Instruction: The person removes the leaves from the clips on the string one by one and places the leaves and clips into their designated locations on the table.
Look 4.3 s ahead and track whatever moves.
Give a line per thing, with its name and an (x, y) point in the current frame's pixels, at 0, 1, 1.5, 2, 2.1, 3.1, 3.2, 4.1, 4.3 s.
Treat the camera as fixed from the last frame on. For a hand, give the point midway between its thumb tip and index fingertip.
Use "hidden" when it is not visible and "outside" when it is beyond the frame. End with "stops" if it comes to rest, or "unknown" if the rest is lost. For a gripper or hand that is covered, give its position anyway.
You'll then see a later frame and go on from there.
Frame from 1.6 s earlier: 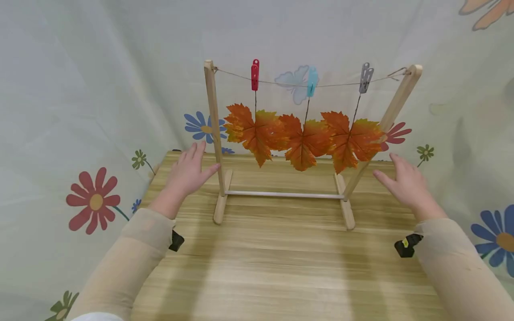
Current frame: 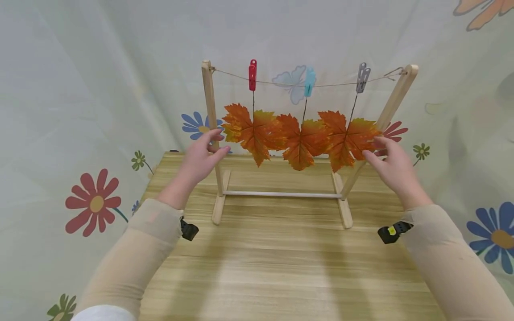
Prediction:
left hand: (221, 139) (231, 127) (236, 123) (239, 115) (239, 114) (248, 105) stops
right hand: (358, 144) (349, 133) (340, 127) (328, 124) (326, 123) (300, 121) (298, 120) (279, 99) (272, 89)

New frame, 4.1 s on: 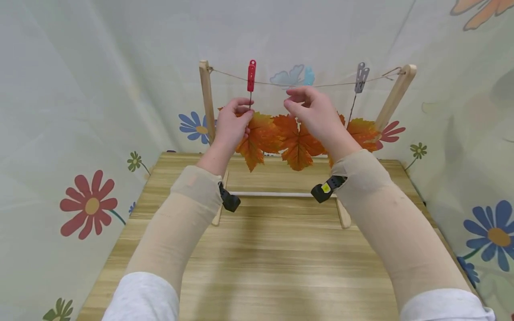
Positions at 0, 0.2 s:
right hand: (277, 99) (271, 89)

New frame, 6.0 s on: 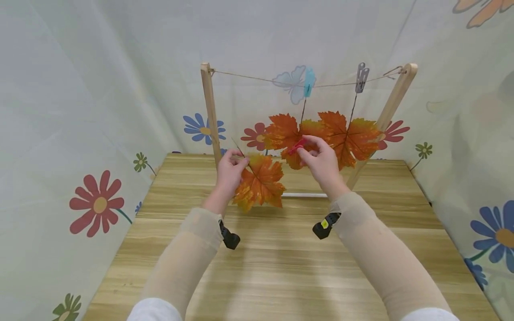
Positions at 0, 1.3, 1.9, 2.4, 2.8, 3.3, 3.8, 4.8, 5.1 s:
orange maple leaf: (259, 183) (259, 199) (258, 205) (257, 210) (257, 213) (258, 216) (259, 220) (262, 225) (261, 227)
red clothespin: (297, 146) (309, 171) (313, 181) (316, 188) (319, 194) (320, 201) (322, 207) (324, 217) (323, 219)
left hand: (240, 157) (238, 174) (237, 182) (236, 186) (235, 189) (233, 194) (232, 199) (233, 203) (233, 205)
right hand: (291, 143) (305, 166) (309, 176) (312, 183) (314, 190) (315, 197) (317, 203) (321, 215) (320, 217)

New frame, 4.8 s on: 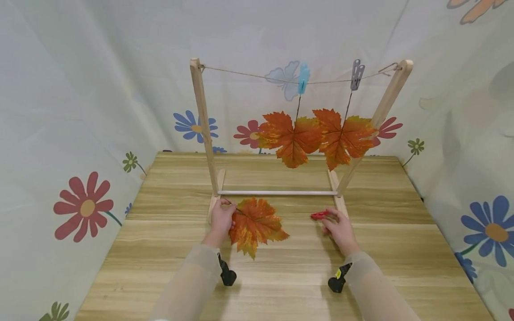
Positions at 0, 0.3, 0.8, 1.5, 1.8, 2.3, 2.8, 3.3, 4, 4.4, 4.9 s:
left hand: (227, 203) (227, 204) (226, 207) (226, 207) (225, 207) (224, 208) (224, 204) (227, 197) (232, 182) (236, 175) (235, 165)
right hand: (315, 213) (315, 215) (313, 218) (312, 220) (313, 220) (313, 218) (314, 213) (315, 205) (314, 188) (316, 179) (316, 170)

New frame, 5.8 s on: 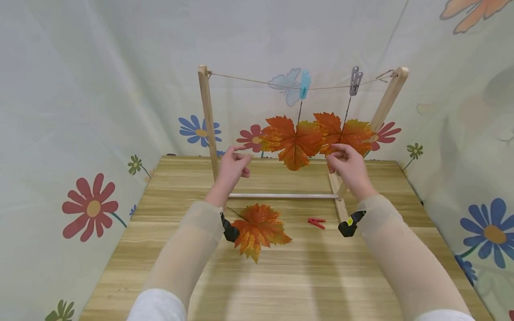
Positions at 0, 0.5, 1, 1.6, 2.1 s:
left hand: (243, 151) (246, 145) (251, 137) (258, 126) (266, 118)
right hand: (319, 151) (320, 141) (321, 131) (320, 118) (317, 105)

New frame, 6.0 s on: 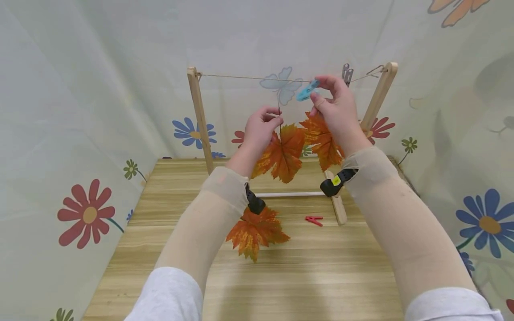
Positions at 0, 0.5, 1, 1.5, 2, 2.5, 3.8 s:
orange maple leaf: (282, 152) (277, 166) (271, 178) (266, 189) (261, 198) (257, 205) (251, 220)
light blue clothespin: (307, 91) (307, 114) (309, 134) (308, 152) (309, 166) (311, 179) (310, 197)
left hand: (275, 117) (264, 130) (255, 143) (247, 155) (240, 162) (233, 171) (220, 191)
right hand: (304, 89) (303, 110) (305, 130) (305, 150) (306, 164) (308, 177) (306, 196)

